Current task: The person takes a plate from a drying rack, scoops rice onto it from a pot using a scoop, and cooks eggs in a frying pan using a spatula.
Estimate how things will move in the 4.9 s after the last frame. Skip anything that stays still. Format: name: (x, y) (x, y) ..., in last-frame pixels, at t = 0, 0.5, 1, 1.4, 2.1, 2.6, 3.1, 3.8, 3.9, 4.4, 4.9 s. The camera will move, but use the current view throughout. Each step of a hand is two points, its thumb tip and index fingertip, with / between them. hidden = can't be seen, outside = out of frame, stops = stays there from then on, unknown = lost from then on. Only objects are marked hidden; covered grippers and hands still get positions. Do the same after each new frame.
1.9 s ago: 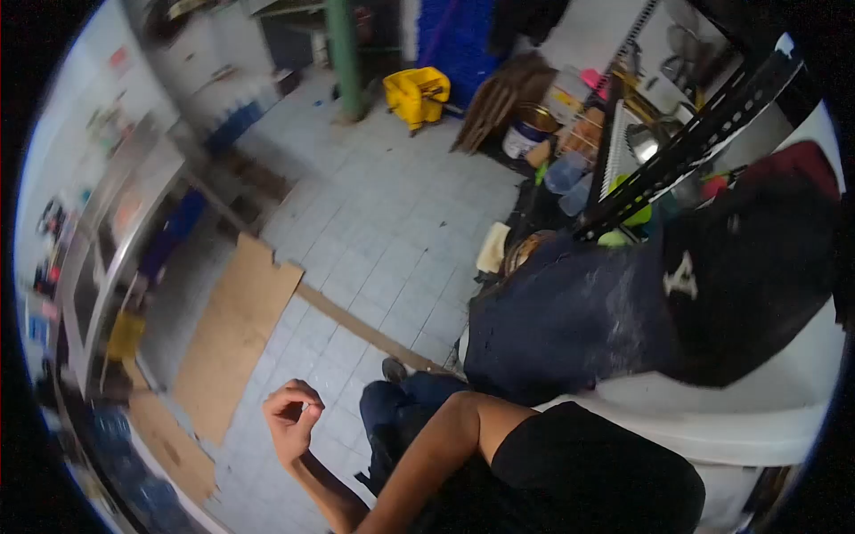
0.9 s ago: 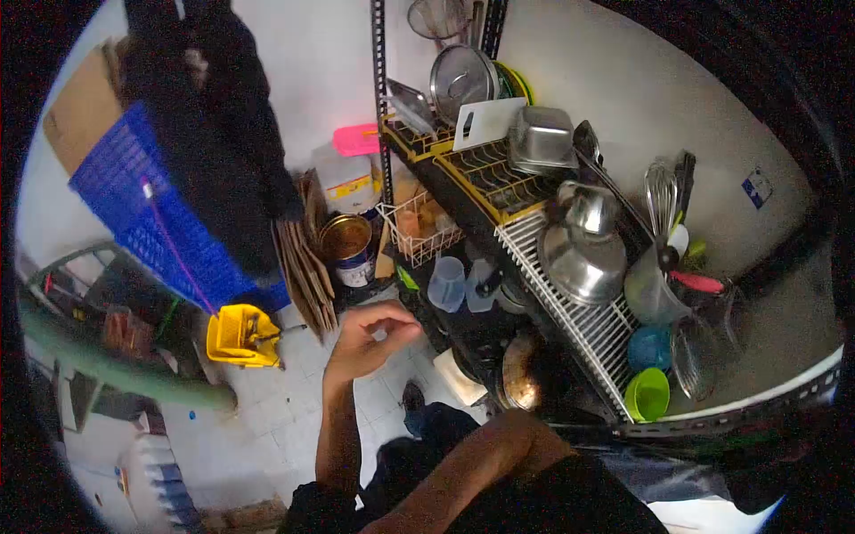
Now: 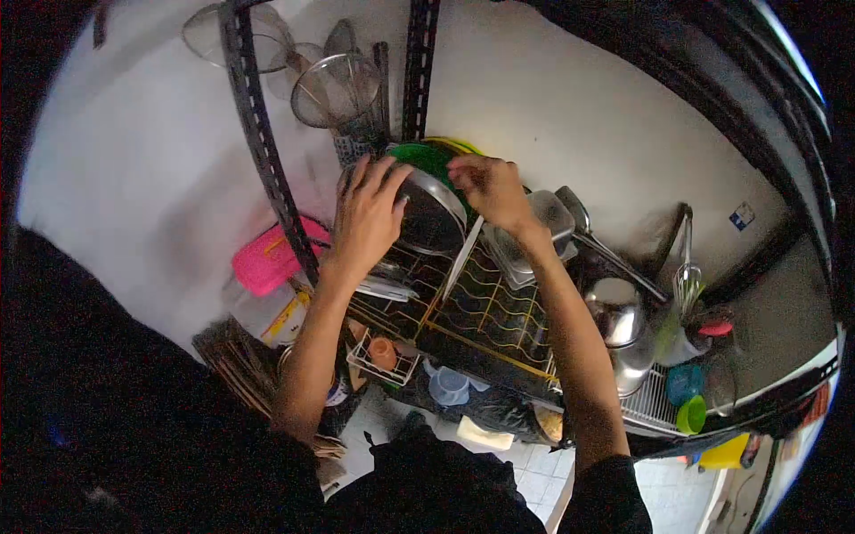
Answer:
green plastic plate: (430, 159) (414, 181) (413, 174) (580, 186) (659, 531) (688, 517) (712, 419) (675, 311) (683, 285) (642, 221) (632, 215)
round steel pot lid: (412, 210) (390, 226) (393, 225) (411, 224) hidden hidden hidden hidden hidden hidden hidden
left hand: (399, 202)/(409, 164) (373, 225)/(367, 203) (378, 241)/(372, 210) (421, 295)/(405, 273) (689, 521)/(691, 513) (701, 508)/(706, 506) (729, 409)/(730, 403) (689, 301)/(684, 300) (696, 273)/(690, 272) (655, 210)/(653, 212) (637, 205)/(635, 208)
right hand: (462, 174)/(459, 163) (443, 181)/(450, 171) (435, 177)/(427, 160) (648, 213)/(663, 195) outside outside (678, 493)/(674, 496) (706, 317)/(704, 319) (705, 313)/(703, 316) (688, 254)/(688, 259) (649, 162)/(648, 164)

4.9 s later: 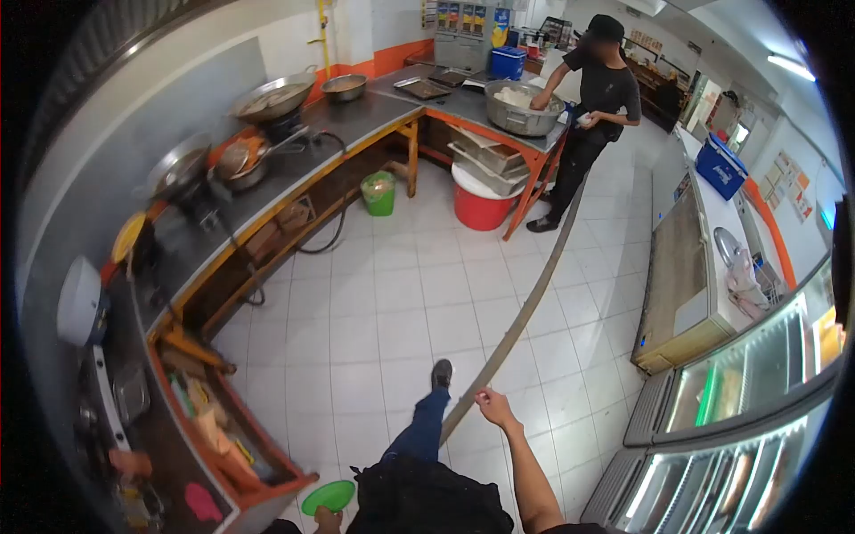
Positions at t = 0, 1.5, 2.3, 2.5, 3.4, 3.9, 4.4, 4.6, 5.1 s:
green plastic plate: (327, 498) (444, 102) (474, 86) stops
pink rice scoop: hidden (507, 82) (519, 94) (517, 92) (525, 88) (499, 95) (516, 88) (517, 88) (507, 95)
left hand: (320, 500)/(323, 498) (438, 104)/(439, 107) (468, 87)/(469, 93) (471, 85)/(470, 92) (469, 83)/(468, 90) (471, 83)/(470, 90) (468, 84)/(467, 90) stops
right hand: (476, 397)/(478, 393) (526, 92)/(527, 90) (530, 99)/(531, 96) (528, 97)/(527, 96) (535, 93)/(535, 92) (510, 102)/(509, 98) (524, 92)/(525, 96) (524, 94)/(525, 93) (517, 99)/(516, 99)

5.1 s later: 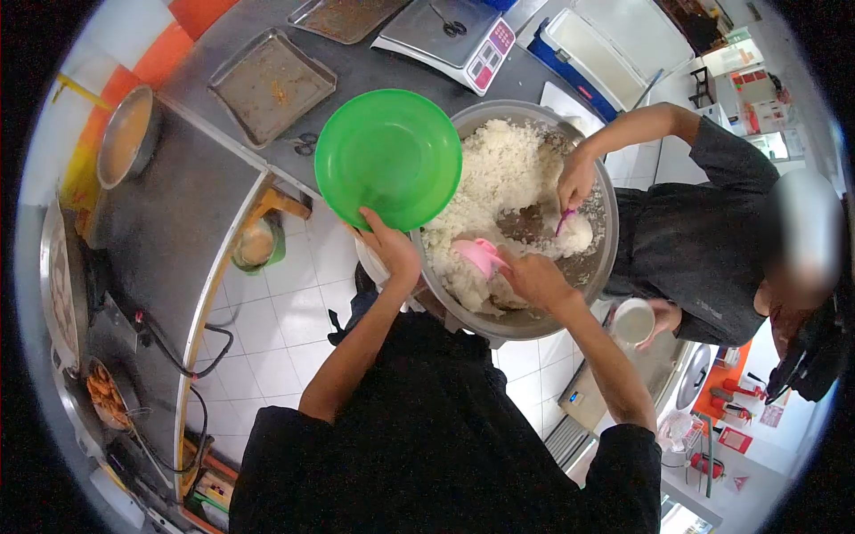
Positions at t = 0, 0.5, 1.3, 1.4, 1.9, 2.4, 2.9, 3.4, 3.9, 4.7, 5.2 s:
green plastic plate: (387, 160) (367, 154) (509, 230) (522, 234) (502, 245) (508, 249) (515, 252) (508, 256) (474, 262) (473, 290) (370, 364)
pink rice scoop: (480, 255) (516, 254) (564, 242) (533, 243) (606, 244) (539, 281) (546, 276) (538, 268) (603, 268) (518, 300) (524, 295)
left hand: (361, 211)/(350, 204) (334, 201)/(338, 188) (453, 210)/(464, 208) (477, 210)/(481, 208) (442, 234)/(449, 227) (453, 240)/(456, 227) (458, 248)/(460, 232) (452, 254)/(458, 238) (411, 277)/(423, 257) (414, 308)/(424, 288) (318, 398)/(327, 371)
right hand: (506, 270)/(505, 250) (533, 280)/(524, 281) (574, 278)/(591, 254) (550, 287)/(563, 257) (616, 282)/(618, 261) (565, 300)/(565, 288) (581, 294)/(580, 283) (569, 288)/(559, 291) (619, 295)/(614, 288) (562, 311)/(567, 310) (537, 321)/(542, 313)

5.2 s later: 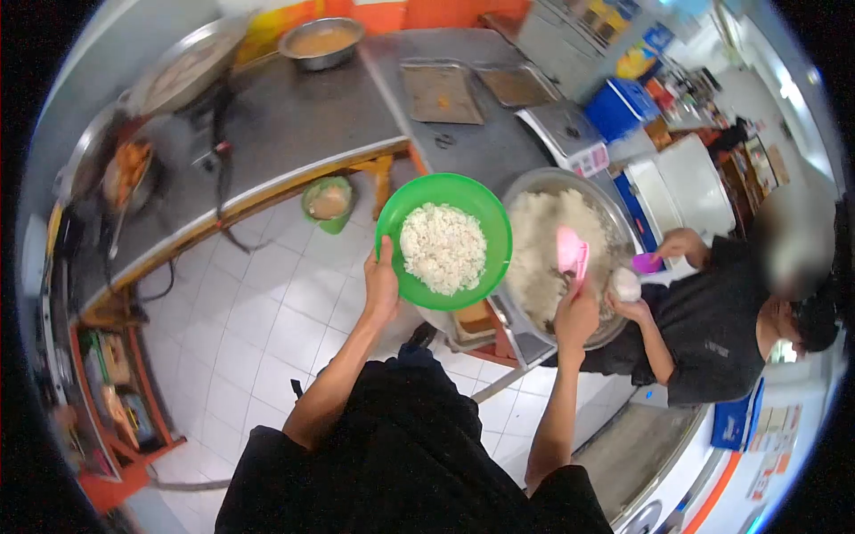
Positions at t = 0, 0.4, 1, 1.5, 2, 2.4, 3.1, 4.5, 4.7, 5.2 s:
green plastic plate: (444, 242) (201, 317) (125, 374) (98, 401) (101, 404) (84, 394) stops
pink rice scoop: (572, 252) (509, 281) hidden hidden hidden hidden hidden hidden hidden hidden
purple spatula: hidden hidden hidden (63, 241) (63, 241) (63, 241) (70, 222) (61, 218) (60, 233) (66, 229)
left hand: (385, 238)/(401, 233) (165, 346)/(179, 332) (123, 405)/(125, 392) (98, 422)/(101, 417) (104, 421)/(109, 424) (86, 371)/(86, 372) (66, 261)/(71, 263) (76, 281)/(82, 284) (65, 262)/(71, 265) (86, 288)/(88, 289)
right hand: (573, 280)/(575, 285) (530, 266)/(545, 260) (186, 336)/(188, 328) (80, 319)/(82, 315) (55, 259)/(58, 259) (56, 265)/(60, 255) (63, 237)/(63, 227) (49, 218)/(52, 216) (46, 227)/(49, 225) (57, 234)/(59, 233)

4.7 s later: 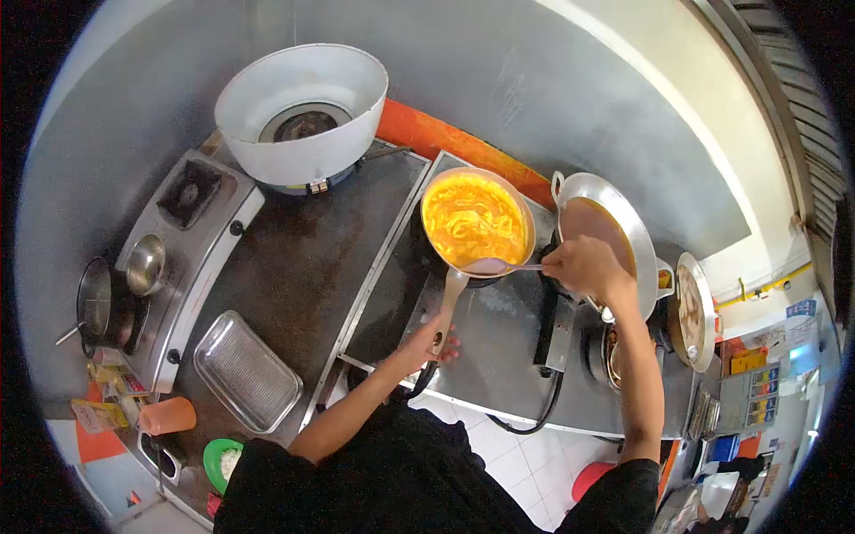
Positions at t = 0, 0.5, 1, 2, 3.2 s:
purple spatula: (497, 267) (467, 239) (490, 218) (490, 209) (465, 220)
left hand: (439, 309)/(452, 330) (399, 350)/(410, 362) (395, 363)/(413, 377) outside outside
right hand: (552, 264)/(549, 263) (493, 262)/(496, 264) (533, 238)/(536, 239) (527, 221)/(531, 220) (492, 242)/(492, 241)

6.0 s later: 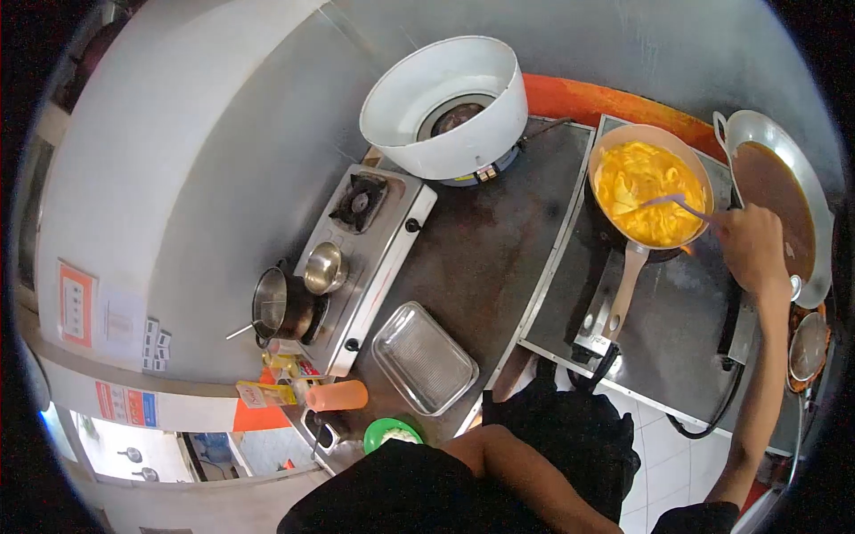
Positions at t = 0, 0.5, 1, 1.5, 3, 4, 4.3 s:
purple spatula: hidden (681, 211) (660, 164) (657, 226) (678, 203) (652, 222) (623, 195)

